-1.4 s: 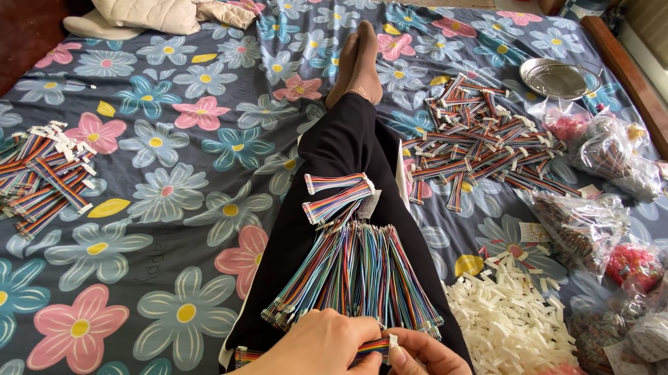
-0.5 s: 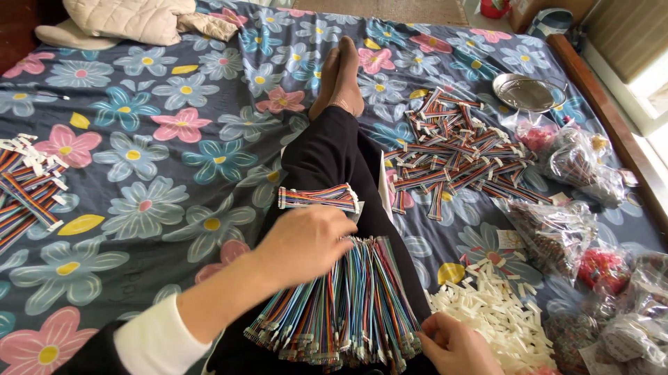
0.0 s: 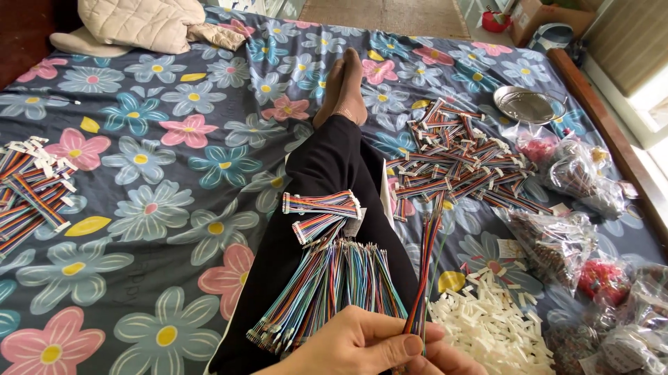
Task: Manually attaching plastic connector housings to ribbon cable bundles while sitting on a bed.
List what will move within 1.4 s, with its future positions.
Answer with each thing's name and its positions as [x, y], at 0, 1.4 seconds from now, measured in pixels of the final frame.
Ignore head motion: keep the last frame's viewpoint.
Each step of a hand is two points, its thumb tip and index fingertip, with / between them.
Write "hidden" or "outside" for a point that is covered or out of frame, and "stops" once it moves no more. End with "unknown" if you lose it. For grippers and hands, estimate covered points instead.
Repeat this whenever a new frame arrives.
rainbow ribbon cable: [422, 286] [381, 350]
left hand: [419, 345]/[440, 338] [411, 338]/[411, 345]

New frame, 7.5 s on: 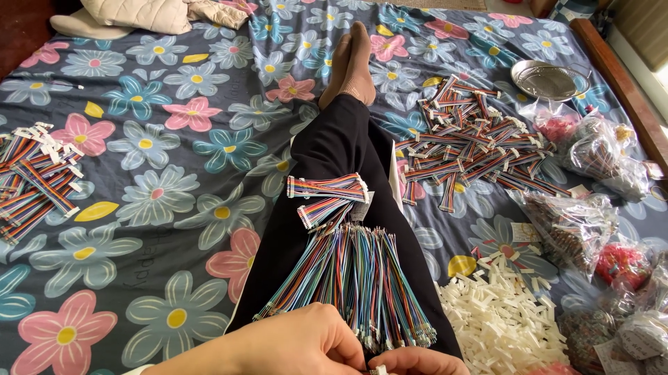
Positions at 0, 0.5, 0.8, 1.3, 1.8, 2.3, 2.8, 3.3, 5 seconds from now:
rainbow ribbon cable: [367, 372] [366, 368] [365, 365] [368, 353] [365, 354] [359, 349] [345, 346] [321, 330] [332, 198]
white plastic connector housing: hidden hidden hidden [392, 351] [380, 359] [387, 351] [386, 351] [398, 343] [371, 201]
left hand: outside [365, 374]/outside [357, 367]/[335, 372] [372, 359]/[332, 366] [366, 357]/[330, 361] [371, 359]/[342, 370] [362, 353]/[340, 353] [376, 342]/[363, 343] [425, 372]/[455, 358]

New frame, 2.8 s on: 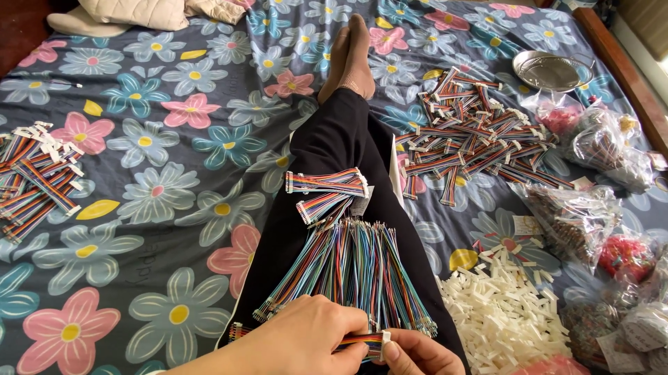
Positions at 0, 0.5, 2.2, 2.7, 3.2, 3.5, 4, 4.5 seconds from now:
rainbow ribbon cable: [344, 341] [319, 324] [327, 192] stops
rainbow ribbon cable: hidden hidden [455, 300] [410, 299] [361, 321] [382, 346] [392, 334] [402, 324]
white plastic connector housing: [384, 345] [396, 337] [368, 194] stops
left hand: [360, 347]/[339, 347] [373, 336]/[360, 337] [422, 365]/[453, 351] [424, 319]/[436, 334] [394, 281]/[414, 282] [413, 342]/[416, 357] [416, 346]/[385, 373] [421, 337]/[423, 348]

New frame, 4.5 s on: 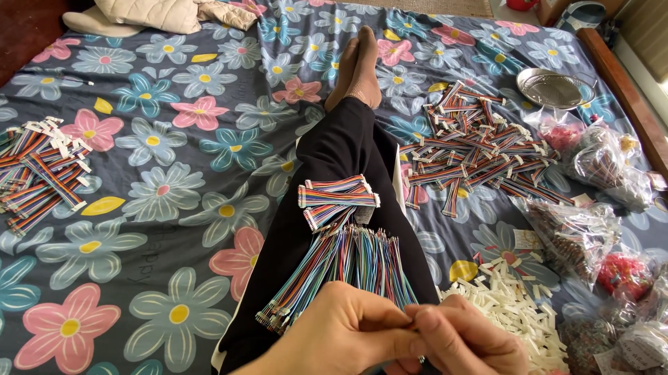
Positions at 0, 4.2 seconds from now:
rainbow ribbon cable: [409, 331] [374, 374]
left hand: [430, 345]/[431, 356] outside

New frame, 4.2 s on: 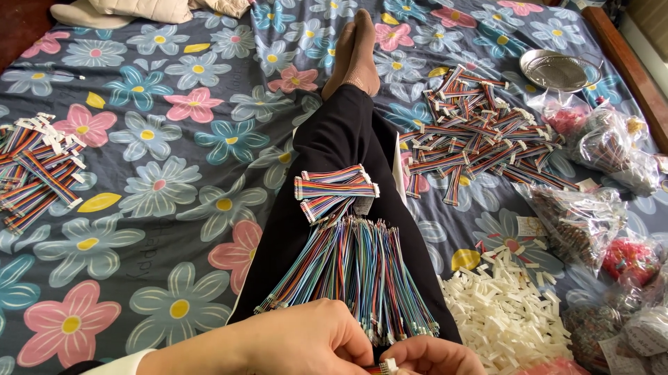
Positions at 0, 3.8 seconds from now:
rainbow ribbon cable: [373, 370] [358, 350]
left hand: outside [374, 362]/[345, 362]

